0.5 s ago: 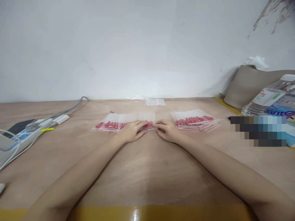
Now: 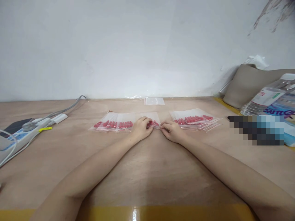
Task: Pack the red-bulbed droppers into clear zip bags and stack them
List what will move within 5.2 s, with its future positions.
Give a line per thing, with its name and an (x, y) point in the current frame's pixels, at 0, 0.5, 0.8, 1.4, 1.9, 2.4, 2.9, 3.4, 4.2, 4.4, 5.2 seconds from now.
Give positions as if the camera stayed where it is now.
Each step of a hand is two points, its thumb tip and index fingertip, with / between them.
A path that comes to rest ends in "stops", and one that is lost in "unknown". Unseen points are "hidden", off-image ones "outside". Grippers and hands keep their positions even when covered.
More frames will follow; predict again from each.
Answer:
left hand: (151, 126)/(153, 122) (147, 127)/(152, 121) (151, 125)/(154, 124) (145, 127)/(153, 123) (146, 127)/(153, 122) (148, 125)/(154, 122) (146, 128)/(152, 122) (146, 125)/(151, 122) (144, 132)/(146, 128) (142, 129)/(144, 128) (144, 128)/(144, 129)
right hand: (162, 129)/(160, 131) (162, 128)/(161, 131) (162, 129)/(159, 131) (161, 128)/(160, 130) (162, 128)/(160, 130) (153, 127)/(152, 123) (155, 124)/(156, 122) (154, 125)/(155, 122) (162, 128)/(160, 128) (162, 125)/(160, 126) (149, 127)/(150, 129)

